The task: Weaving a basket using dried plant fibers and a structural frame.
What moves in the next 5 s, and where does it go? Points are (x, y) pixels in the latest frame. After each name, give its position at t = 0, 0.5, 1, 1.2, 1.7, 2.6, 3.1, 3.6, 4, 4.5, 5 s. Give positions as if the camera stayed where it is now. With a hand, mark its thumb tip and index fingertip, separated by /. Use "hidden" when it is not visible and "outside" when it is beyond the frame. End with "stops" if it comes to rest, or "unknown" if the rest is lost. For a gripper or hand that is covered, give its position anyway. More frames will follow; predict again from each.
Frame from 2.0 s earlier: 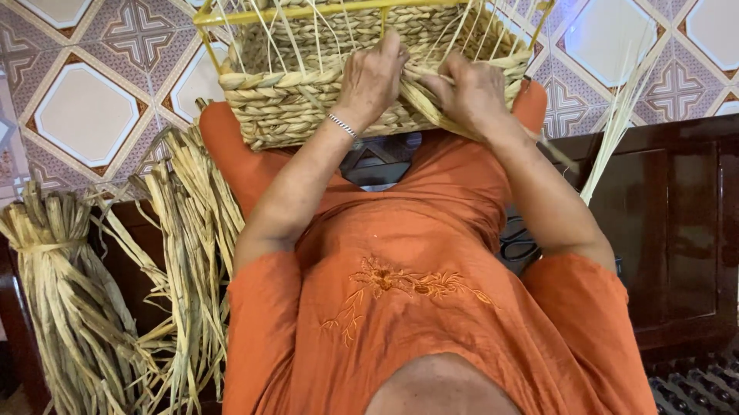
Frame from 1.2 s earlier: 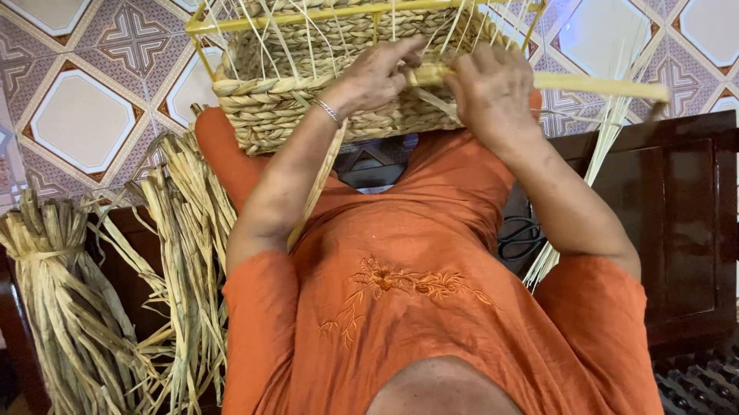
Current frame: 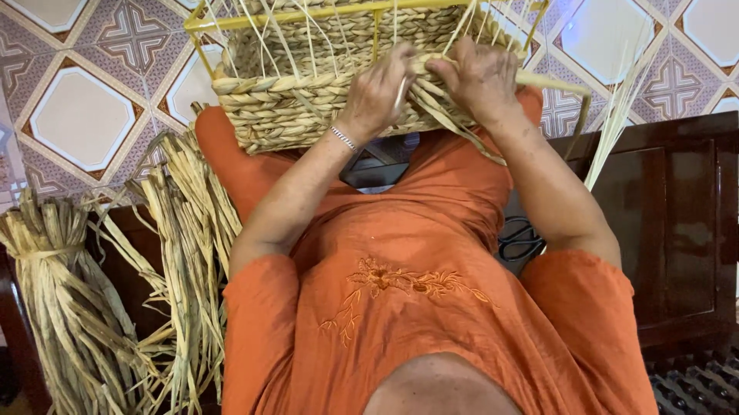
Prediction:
woven basket with yellow wire frame: (367, 67) (366, 69) (363, 71) (364, 71) (364, 69) (361, 67) (356, 70) stops
left hand: (411, 70)/(405, 71) (415, 48)/(411, 2) (409, 71)/(430, 60) (409, 85)/(439, 59) (435, 85)/(429, 75) (422, 44)/(422, 37) (425, 60)/(440, 38) (445, 92)/(431, 80) (434, 78)/(432, 73) (442, 48)/(439, 15) (436, 49)/(439, 46)
right hand: (430, 67)/(461, 67) (430, 111)/(450, 81) (460, 83)/(467, 76) (452, 70)/(457, 56) (461, 62)/(465, 58) (459, 75)/(473, 78) (474, 104)/(486, 89) (479, 53)/(490, 43) (453, 66)/(474, 45) (473, 74)/(485, 70) (475, 87)/(479, 75)

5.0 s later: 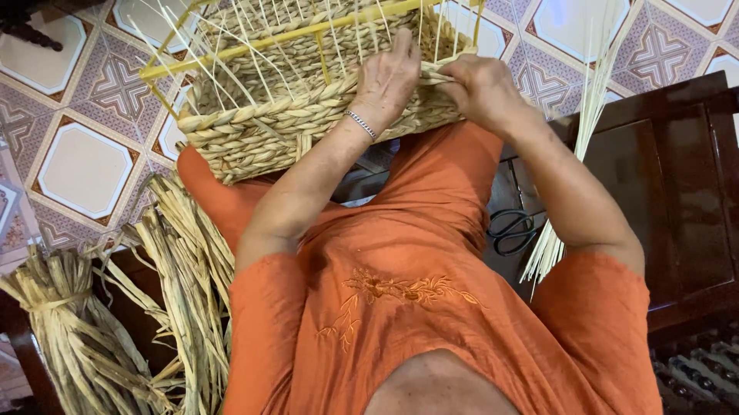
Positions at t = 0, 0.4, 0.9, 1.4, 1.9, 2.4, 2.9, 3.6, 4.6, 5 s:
woven basket with yellow wire frame: (321, 88) (320, 87) (320, 88) (318, 85) (319, 83) (312, 71) (317, 79) (310, 85) (294, 88) (293, 89)
long dried fiber strand: (304, 145) (304, 145) (304, 145) (304, 145) (304, 145) (304, 145) (286, 220) (393, 154) (539, 89) (542, 53)
left hand: (399, 54)/(402, 51) (405, 90)/(415, 68) (410, 69)/(417, 60) (416, 75)/(405, 75) (418, 51)/(407, 35) (421, 49)/(411, 34) (300, 190)/(266, 189) (385, 147)/(388, 148) (400, 75)/(400, 68) (395, 87)/(390, 91)
right hand: (441, 86)/(442, 74) (428, 64)/(427, 51) (437, 62)/(445, 58) (433, 54)/(452, 52) (449, 61)/(475, 67) (453, 67)/(471, 74) (459, 58)/(478, 62) (458, 88)/(436, 77) (437, 66)/(444, 62) (408, 76)/(425, 73)

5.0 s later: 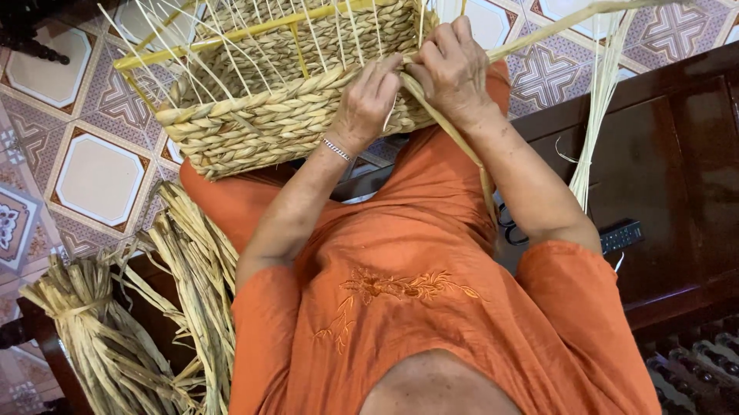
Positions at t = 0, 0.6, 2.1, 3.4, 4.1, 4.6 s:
long dried fiber strand: (543, 32) (553, 47) (484, 92) (529, 106) (575, 31) (536, 39)
left hand: (395, 76)/(390, 80) (404, 48)/(402, 45) (419, 42)/(412, 20) (436, 53)/(428, 45) (422, 85)/(437, 54) (433, 61)/(433, 51)
right hand: (409, 65)/(426, 61) (460, 99)/(468, 80) (463, 63)/(480, 63) (467, 81)/(465, 69) (469, 52)/(474, 44) (466, 50)/(467, 45)

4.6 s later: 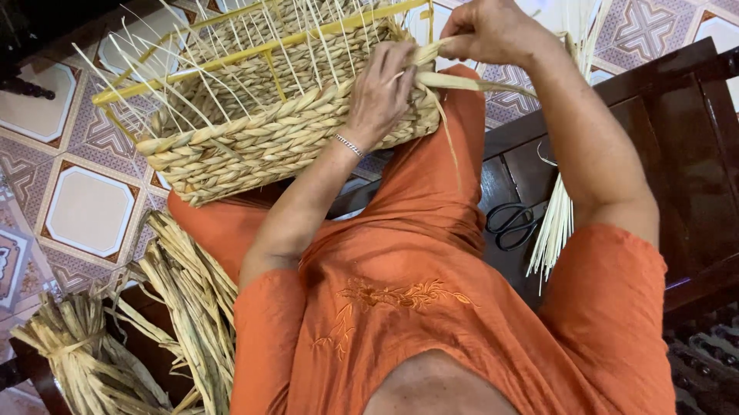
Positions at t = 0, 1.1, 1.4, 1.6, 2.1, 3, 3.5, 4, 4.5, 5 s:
woven basket with yellow wire frame: (279, 104) (276, 102) (278, 103) (273, 105) (265, 104) (265, 102) (264, 91) (276, 96) (309, 97) (295, 111)
long dried fiber strand: (508, 40) (535, 40) (566, 45) (562, 42) (448, 77) (451, 99) (454, 108) (349, 168) (316, 222) (296, 210)
left hand: (410, 69)/(409, 59) (400, 54)/(413, 42) (413, 82)/(420, 59) (409, 59)/(410, 55) (407, 48)/(398, 46) (426, 42)/(413, 65) (422, 50)/(412, 69) (232, 83)/(228, 124) (190, 138)/(197, 139) (196, 140)/(202, 162)
right hand: (441, 56)/(442, 51) (451, 91)/(452, 77) (468, 42)/(468, 38) (466, 19)/(450, 12) (423, 47)/(421, 36) (451, 41)/(442, 29) (516, 29)/(494, 40) (429, 16)/(408, 21) (445, 104)/(446, 81) (313, 214)/(304, 199)

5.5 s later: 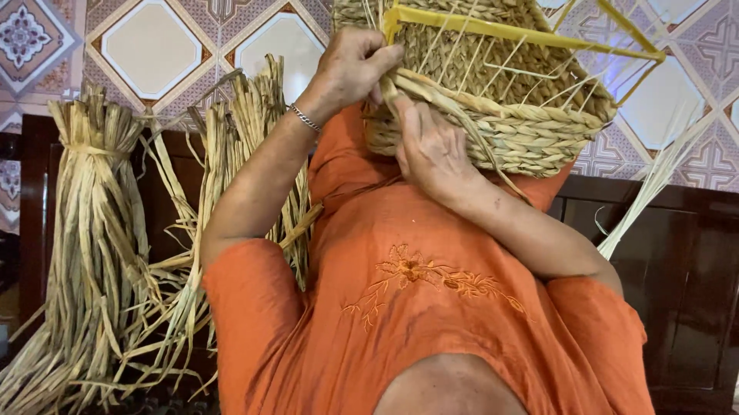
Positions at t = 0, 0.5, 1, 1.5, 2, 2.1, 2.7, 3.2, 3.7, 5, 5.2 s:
long dried fiber strand: (395, 106) (445, 86) (597, 89) (476, 84) (575, 114) (572, 119) (525, 125) (467, 140) (493, 148) (617, 139) (627, 124)
left hand: (397, 48)/(384, 73) (405, 66)/(387, 87) (408, 95)/(429, 62) (424, 95)/(429, 76) (411, 92)/(403, 91) (411, 78)/(403, 81) (433, 73)/(444, 55) (437, 126)/(441, 101) (442, 99)/(430, 96) (434, 115)/(467, 83) (454, 131)/(455, 113)
right hand: (409, 131)/(401, 90) (443, 97)/(461, 91) (482, 87)/(485, 80) (485, 82)/(482, 86) (444, 86)/(470, 80) (445, 90)/(470, 78) (443, 139)/(459, 112) (471, 92)/(484, 82) (467, 93)/(493, 83) (469, 95)/(486, 87) (479, 99)/(490, 95)

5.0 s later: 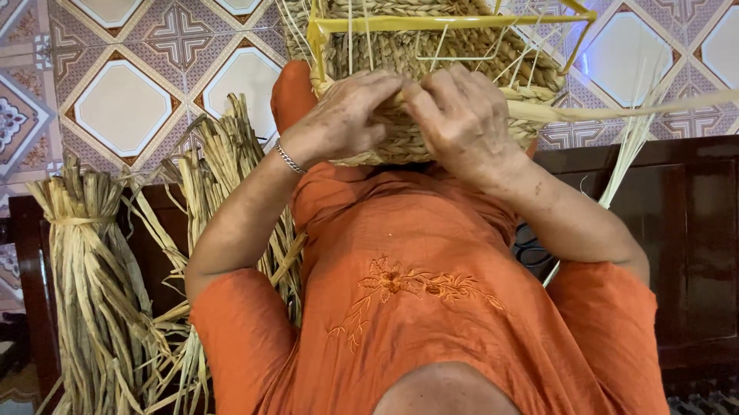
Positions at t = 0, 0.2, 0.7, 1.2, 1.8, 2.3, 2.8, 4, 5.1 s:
woven basket with yellow wire frame: (427, 69) (427, 70) (425, 69) (429, 70) (428, 73) (427, 72) (420, 78) (410, 93) (433, 80)
long dried fiber strand: (554, 113) (566, 96) (545, 98) (506, 115) hidden hidden hidden hidden hidden
long dried fiber strand: hidden hidden hidden hidden hidden hidden hidden (162, 164) (497, 132)
left hand: (380, 119)/(403, 83) (405, 130)/(403, 113) (401, 108)/(379, 117) (405, 60)/(397, 59) (398, 98)/(427, 73) (421, 99)/(412, 86) (405, 80)/(401, 78) (184, 169)/(179, 168) (419, 101)/(418, 81)
right hand: (405, 95)/(420, 85) (420, 96)/(431, 90) (410, 90)/(438, 87) (444, 104)/(455, 100) (454, 99)/(473, 88) (462, 72)/(475, 77) (430, 97)/(454, 98) (451, 108)/(450, 108) (674, 103)/(672, 91)

